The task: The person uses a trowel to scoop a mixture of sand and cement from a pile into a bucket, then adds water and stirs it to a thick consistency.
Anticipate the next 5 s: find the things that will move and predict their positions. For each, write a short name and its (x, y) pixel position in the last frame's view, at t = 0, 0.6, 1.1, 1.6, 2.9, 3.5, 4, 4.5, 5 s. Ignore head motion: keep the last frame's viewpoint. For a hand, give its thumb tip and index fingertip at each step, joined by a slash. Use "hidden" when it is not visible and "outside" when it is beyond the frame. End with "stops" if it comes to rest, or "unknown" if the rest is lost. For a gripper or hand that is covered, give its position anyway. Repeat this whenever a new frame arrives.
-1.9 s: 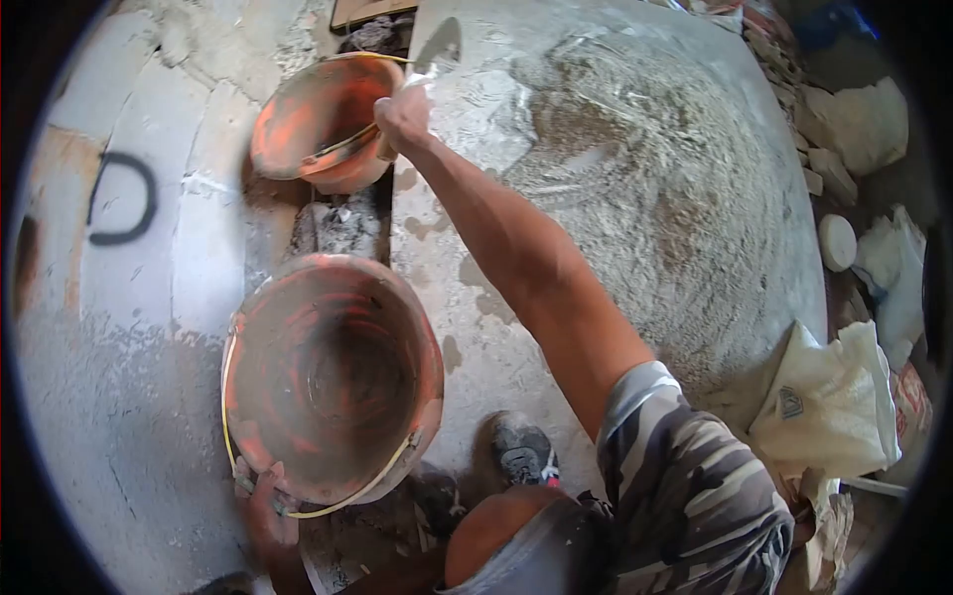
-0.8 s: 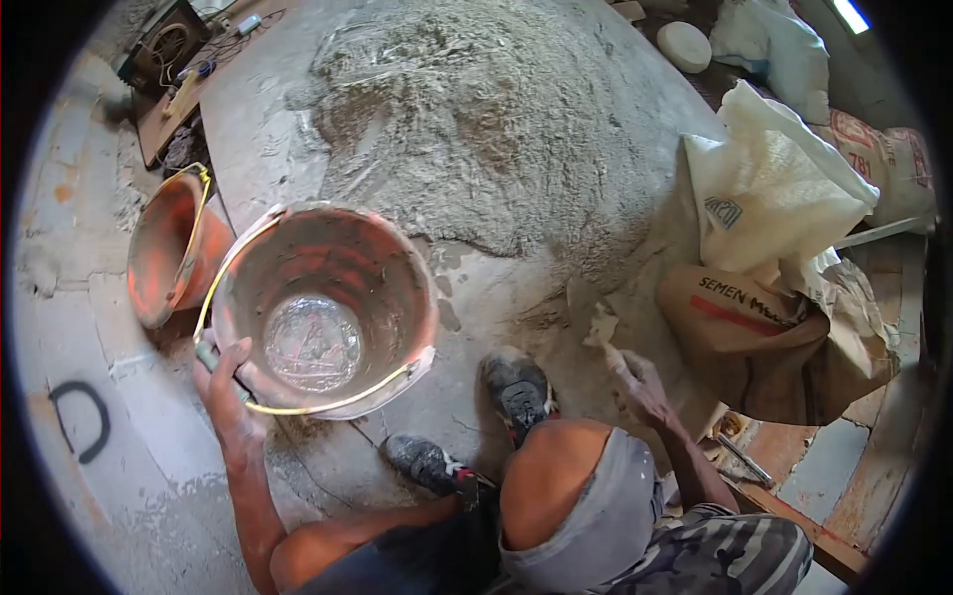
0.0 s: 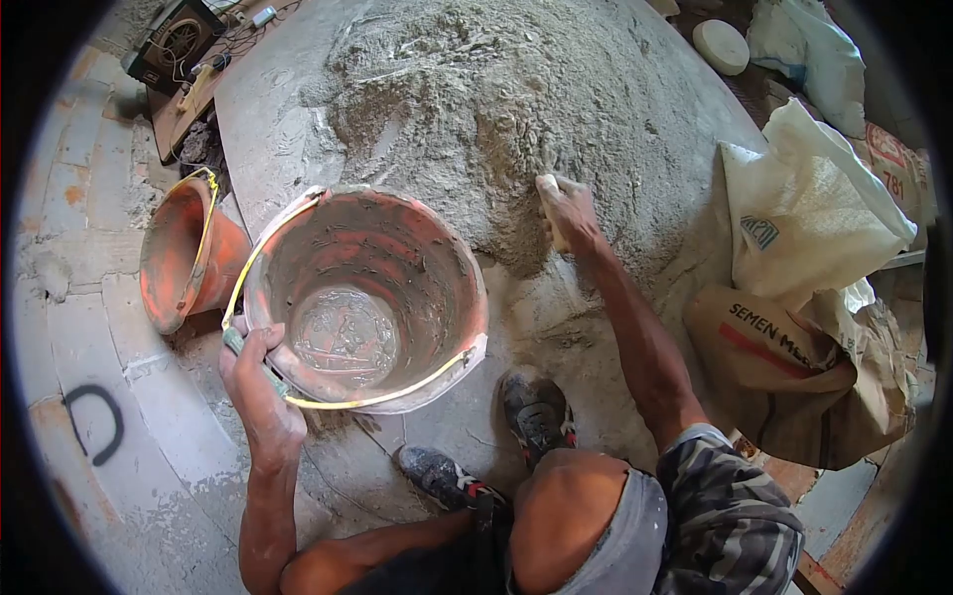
orange bucket with yellow handle: (363, 299) (350, 300) (350, 310) (349, 311) (345, 313) stops
trowel with wooden handle: (542, 167) (490, 193) (350, 316) (687, 295) (567, 156) (354, 293) (706, 214) (600, 176) (556, 158)
left hand: (268, 333)/(266, 321) (278, 318)/(273, 305) (261, 343)/(248, 338) (246, 354)/(240, 333) (252, 358)/(245, 333) (251, 352)/(244, 330) stops
right hand: (540, 178)/(540, 194) (523, 227)/(532, 244) (402, 325)/(401, 311) (667, 332)/(672, 323) (566, 183)/(568, 193) (412, 326)/(406, 314) (683, 232)/(680, 234) (602, 189)/(603, 193) (577, 193)/(581, 206)

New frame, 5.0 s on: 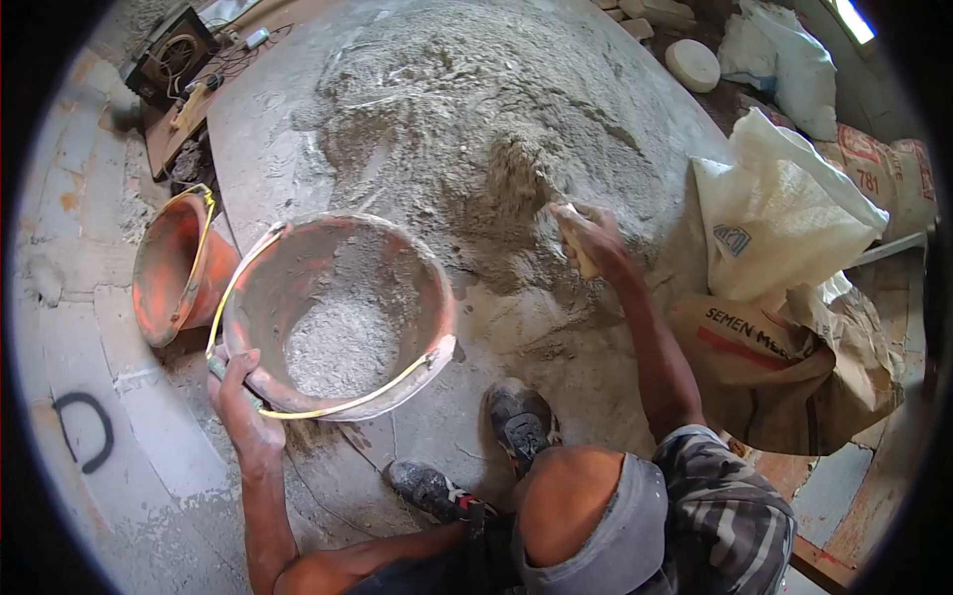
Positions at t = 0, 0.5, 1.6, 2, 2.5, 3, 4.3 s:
orange bucket with yellow handle: (338, 315) (320, 329) (331, 321) stops
trowel with wooden handle: (533, 178) (340, 290) (507, 189) (474, 185) (417, 214) (628, 234) (546, 184)
right hand: (553, 209)/(558, 221) (394, 309)/(387, 299) (522, 202)/(527, 210) (503, 218)/(518, 231) (469, 269)/(457, 256) (627, 246)/(624, 249) (559, 255)/(558, 237)

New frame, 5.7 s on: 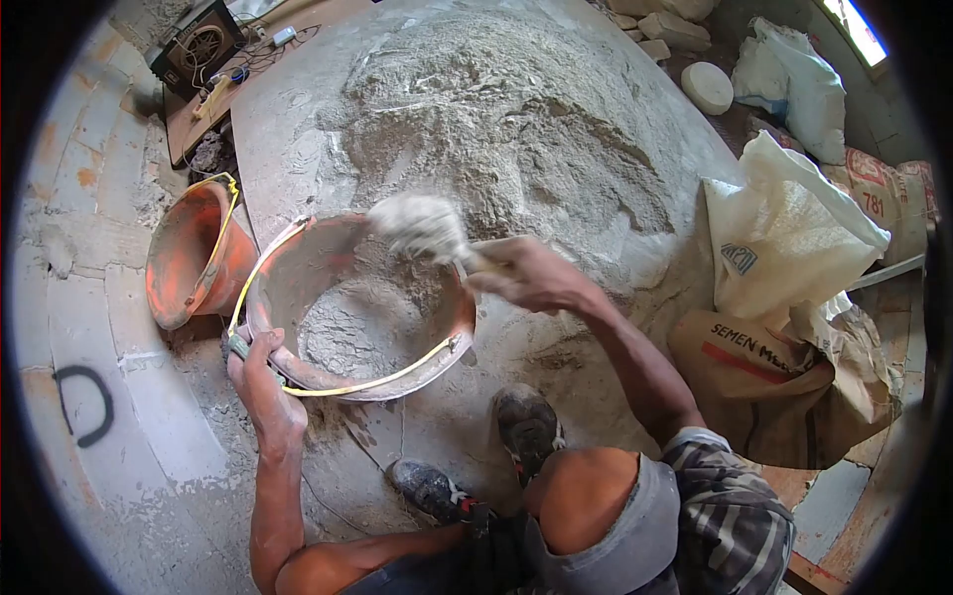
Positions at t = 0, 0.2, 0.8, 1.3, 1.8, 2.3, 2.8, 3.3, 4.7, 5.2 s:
trowel with wooden handle: (432, 235) (374, 271) (583, 211) (525, 184) (367, 297) (626, 245) (519, 195) (404, 238) (533, 228) (376, 273)
right hand: (474, 285)/(469, 267) (453, 302)/(429, 285) (584, 223)/(584, 229) (544, 215)/(545, 222) (438, 311)/(422, 296) (622, 252)/(623, 254) (533, 200)/(538, 216) (455, 280)/(449, 258) (530, 245)/(529, 252) (436, 296)/(425, 274)

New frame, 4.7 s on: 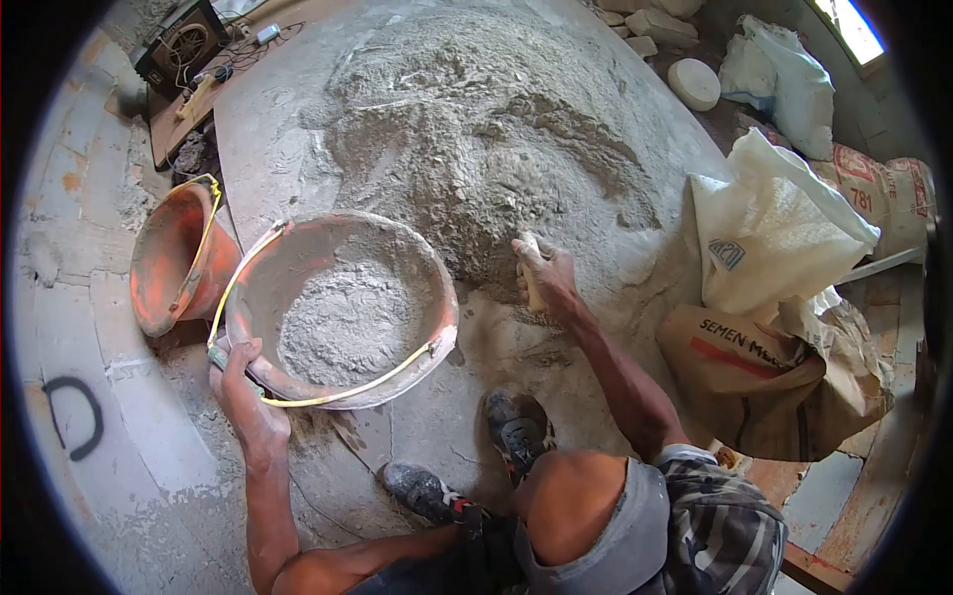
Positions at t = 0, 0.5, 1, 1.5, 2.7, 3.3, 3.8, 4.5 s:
trowel with wooden handle: (520, 226) (361, 276) (606, 239) (507, 197) (634, 205) (546, 189) (412, 217) (640, 226)
right hand: (517, 244)/(516, 250) (422, 298)/(411, 275) (594, 257)/(595, 260) (514, 216)/(514, 223) (631, 215)/(630, 220) (558, 209)/(558, 218) (459, 265)/(457, 246) (634, 237)/(634, 243)

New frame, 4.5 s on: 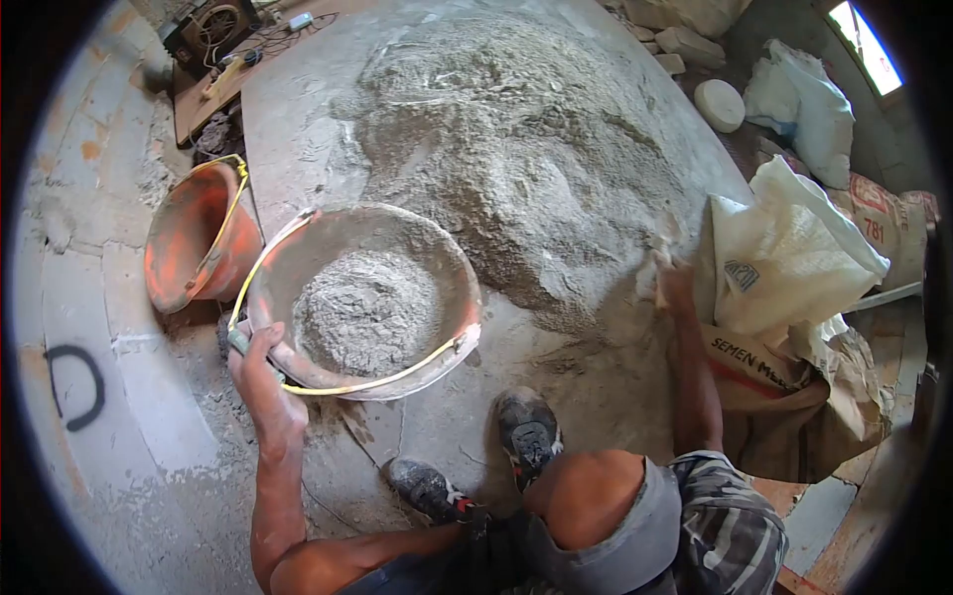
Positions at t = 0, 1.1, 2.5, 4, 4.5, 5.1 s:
trowel with wooden handle: (661, 242) (379, 279) (448, 202) (518, 194) (465, 240) (658, 202)
right hand: (654, 253)/(654, 258) (448, 307)/(438, 287) (492, 256)/(491, 254) (540, 229)/(543, 240) (508, 275)/(497, 264) (656, 210)/(658, 223)

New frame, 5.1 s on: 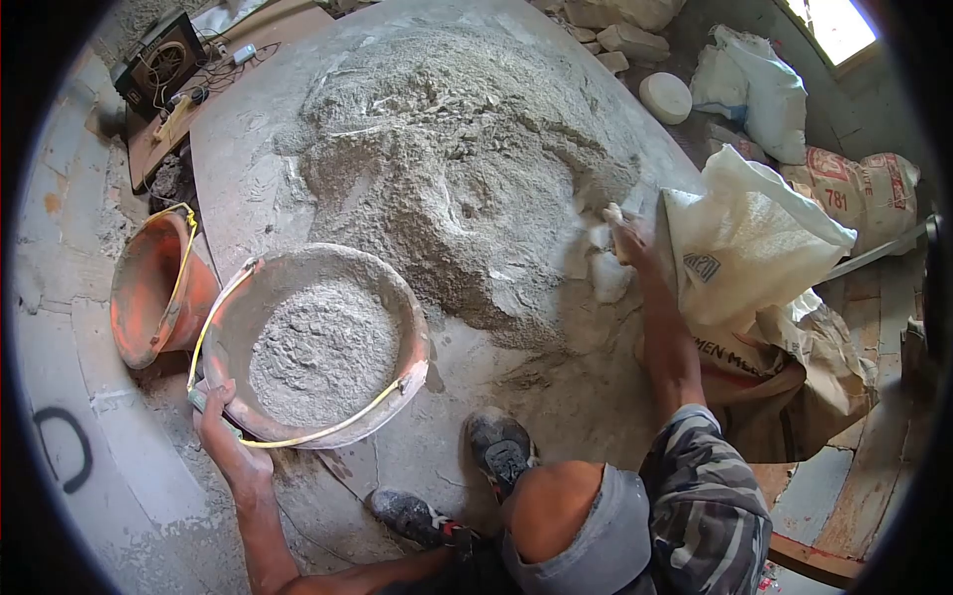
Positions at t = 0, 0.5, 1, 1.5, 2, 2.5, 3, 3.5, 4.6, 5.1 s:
orange bucket with yellow handle: (316, 345) (314, 347) (304, 353) (308, 357) (309, 353) (303, 362) (299, 364) (306, 354) (295, 367) (301, 363)
trowel with wooden handle: (608, 205) (492, 214) (381, 246) (556, 202) (487, 234) (383, 231) (462, 202) (501, 209) (303, 347) (564, 213)
left hand: (220, 388)/(219, 368) (225, 386)/(220, 364) (228, 384)/(219, 370) (220, 402)/(215, 377) (221, 401)/(216, 375) (223, 399)/(219, 386) (217, 408)/(215, 390) (217, 399)/(216, 381) (219, 409)/(214, 399) (214, 411)/(216, 392)
right hand: (606, 214)/(609, 226) (504, 226)/(508, 236) (430, 285)/(437, 284) (557, 256)/(558, 252) (493, 238)/(499, 249) (432, 279)/(440, 280) (499, 258)/(496, 258) (507, 209)/(506, 214) (379, 351)/(357, 345) (563, 223)/(567, 231)

